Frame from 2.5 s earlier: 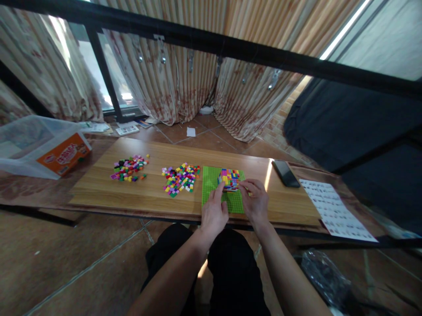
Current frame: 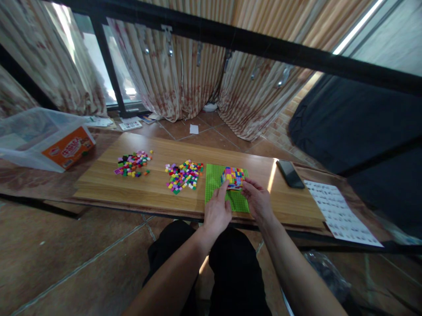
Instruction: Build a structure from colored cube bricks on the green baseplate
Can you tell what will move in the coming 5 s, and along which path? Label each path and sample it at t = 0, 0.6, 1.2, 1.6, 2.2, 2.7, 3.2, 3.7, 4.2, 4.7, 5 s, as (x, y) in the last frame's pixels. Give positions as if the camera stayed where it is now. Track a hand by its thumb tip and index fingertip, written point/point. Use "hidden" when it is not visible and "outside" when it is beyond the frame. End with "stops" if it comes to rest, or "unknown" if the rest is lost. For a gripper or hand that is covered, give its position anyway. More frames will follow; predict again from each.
right hand: (243, 182)/(244, 180) (243, 182)/(244, 180) (241, 181)/(243, 179) (248, 180)/(248, 182) (236, 199)/(235, 199) (246, 187)/(242, 186) (244, 181)/(237, 180) (242, 181)/(237, 181) (243, 185)/(238, 183) (241, 185)/(238, 186) (250, 188)/(248, 184)

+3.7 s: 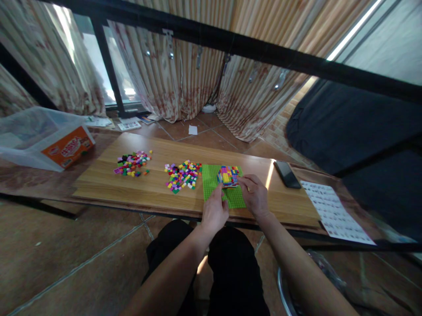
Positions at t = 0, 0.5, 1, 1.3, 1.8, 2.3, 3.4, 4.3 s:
left hand: (225, 202)/(225, 184) (225, 202)/(224, 184) (224, 203)/(223, 185) (222, 203)/(222, 187) (208, 204)/(210, 193) (186, 261)/(194, 247) (176, 166)/(173, 159) (170, 163)/(173, 159)
right hand: (240, 181)/(235, 180) (242, 185)/(236, 182) (240, 185)/(236, 185) (248, 188)/(246, 184) (239, 203)/(240, 199) (242, 211)/(242, 208) (194, 181)/(197, 169) (192, 160)/(187, 159)

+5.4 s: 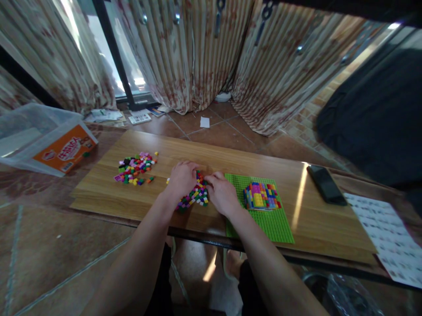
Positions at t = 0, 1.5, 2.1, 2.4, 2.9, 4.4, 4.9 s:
small green brick: hidden (223, 173) (234, 173) (247, 171) (265, 176) (254, 181) (254, 180)
left hand: (194, 170)/(200, 169) (225, 176)/(224, 174) (219, 174)/(219, 169) (231, 184)/(234, 183) (237, 204)/(243, 208) (234, 199)/(238, 206) (236, 197)/(242, 200)
right hand: (207, 186)/(202, 181) (224, 176)/(220, 175) (235, 176)/(233, 171) (250, 174)/(247, 168) (269, 179)/(265, 175) (255, 183)/(254, 180) (260, 182)/(259, 175)

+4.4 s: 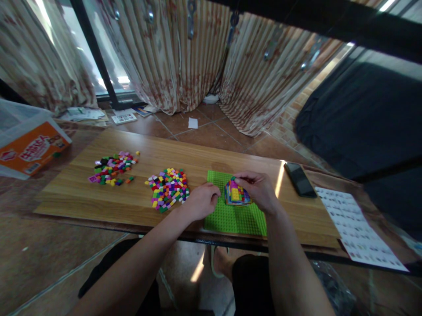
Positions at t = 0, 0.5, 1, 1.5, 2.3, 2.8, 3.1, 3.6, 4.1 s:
small green brick: hidden hidden (220, 182) (220, 182) (221, 181) (249, 172) (241, 177) (237, 179) (236, 179)
left hand: (216, 197)/(220, 203) (217, 194)/(223, 197) (220, 184)/(221, 178) (221, 185)/(220, 177) (221, 182)/(220, 176) (225, 191)/(225, 189) (224, 194)/(224, 193) stops
right hand: (234, 180)/(234, 177) (238, 179)/(237, 172) (223, 186)/(218, 181) (223, 186)/(217, 185) (222, 186)/(217, 184) (250, 173)/(249, 172) (241, 177)/(240, 176) (238, 179)/(237, 178) (237, 179)/(236, 179)

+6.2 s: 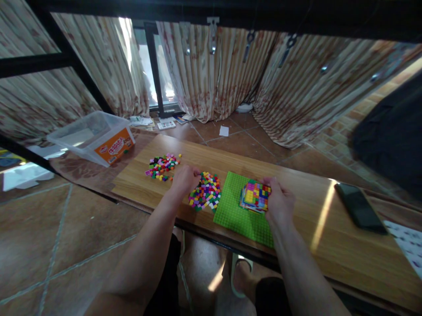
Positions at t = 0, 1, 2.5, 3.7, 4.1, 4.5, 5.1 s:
small purple brick: hidden hidden (272, 178) (252, 180) (253, 179) (253, 178) hidden
left hand: (198, 177)/(201, 177) (198, 179)/(200, 182) (245, 179)/(246, 175) (254, 181)/(255, 182) (255, 180)/(254, 181) (254, 180)/(254, 181) (234, 168)/(236, 169)
right hand: (273, 176)/(265, 181) (284, 175)/(277, 179) (275, 180)/(271, 179) (254, 182)/(254, 179) (252, 181)/(252, 180) (251, 181)/(252, 180) (291, 177)/(284, 177)

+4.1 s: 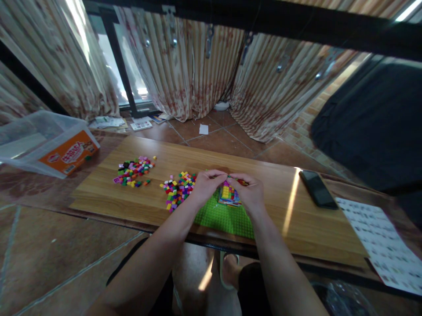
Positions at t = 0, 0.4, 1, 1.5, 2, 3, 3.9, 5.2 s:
small lime green brick: hidden hidden hidden hidden hidden hidden (193, 180) (223, 173)
left hand: (230, 177)/(229, 178) (229, 177)/(229, 178) (210, 167)/(212, 167) (187, 162)/(188, 161) (179, 171)/(184, 170) (183, 183)/(184, 182) (192, 184)/(193, 185) (190, 182)/(194, 177)
right hand: (227, 178)/(229, 177) (227, 178)/(228, 177) (260, 171)/(255, 171) (198, 197)/(192, 198) (191, 191)/(186, 187) (191, 185)/(190, 179) (193, 183)/(192, 183) (221, 176)/(223, 171)

